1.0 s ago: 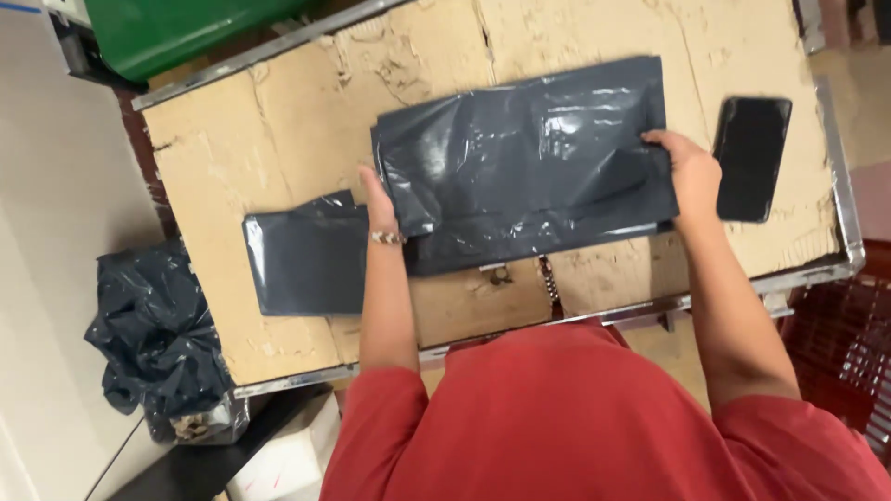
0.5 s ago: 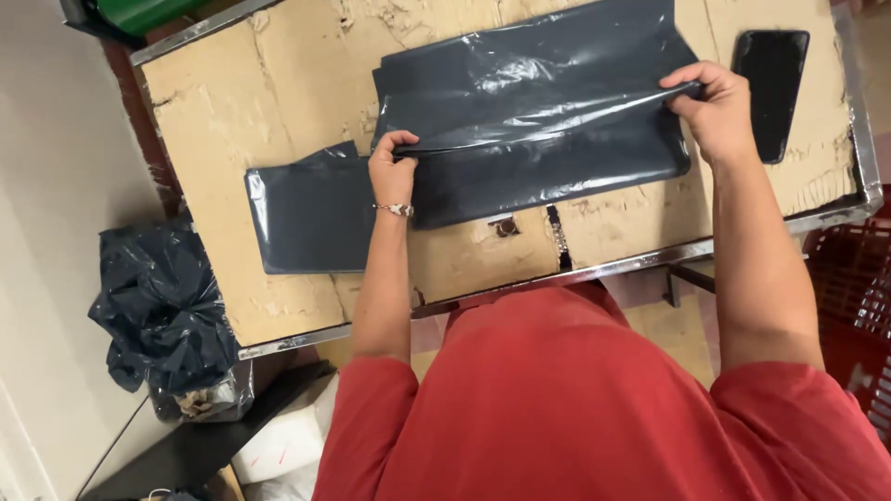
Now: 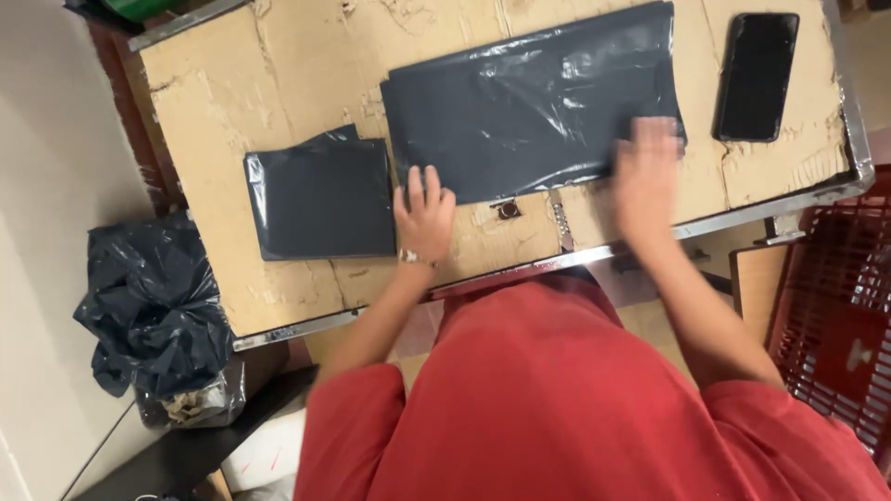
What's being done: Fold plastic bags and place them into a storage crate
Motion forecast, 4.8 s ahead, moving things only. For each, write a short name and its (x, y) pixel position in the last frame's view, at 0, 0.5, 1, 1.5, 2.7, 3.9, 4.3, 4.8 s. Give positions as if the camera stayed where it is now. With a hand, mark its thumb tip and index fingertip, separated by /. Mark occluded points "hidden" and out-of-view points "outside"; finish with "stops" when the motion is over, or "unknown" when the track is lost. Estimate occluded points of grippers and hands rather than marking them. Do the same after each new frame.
large black plastic bag: (532, 106) (585, 153) (607, 115) (658, 121) (257, 212) outside outside outside
left hand: (442, 194)/(444, 194) (550, 156)/(540, 183) (538, 112)/(512, 114) (593, 148)/(566, 154) (255, 199)/(231, 196) outside outside (794, 361)/(805, 351)
right hand: (613, 162)/(609, 145) (585, 236)/(584, 246) (648, 171)/(636, 180) (655, 165)/(663, 147) (315, 235)/(294, 192) outside outside outside

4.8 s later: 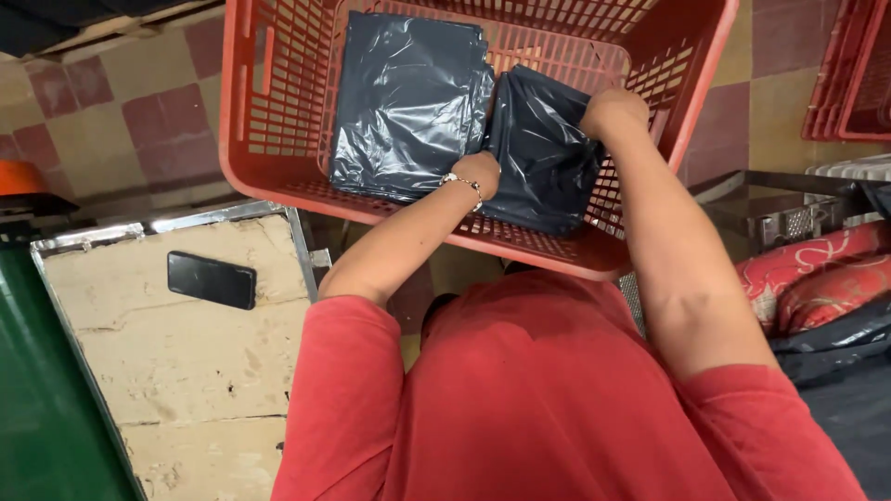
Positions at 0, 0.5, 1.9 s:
large black plastic bag: (543, 150) (545, 162) (459, 345)
left hand: (479, 187)/(480, 162) (489, 170)/(486, 171) (456, 401)/(465, 383)
right hand: (592, 124)/(602, 112) (545, 120)/(570, 92) (440, 231)/(445, 226)

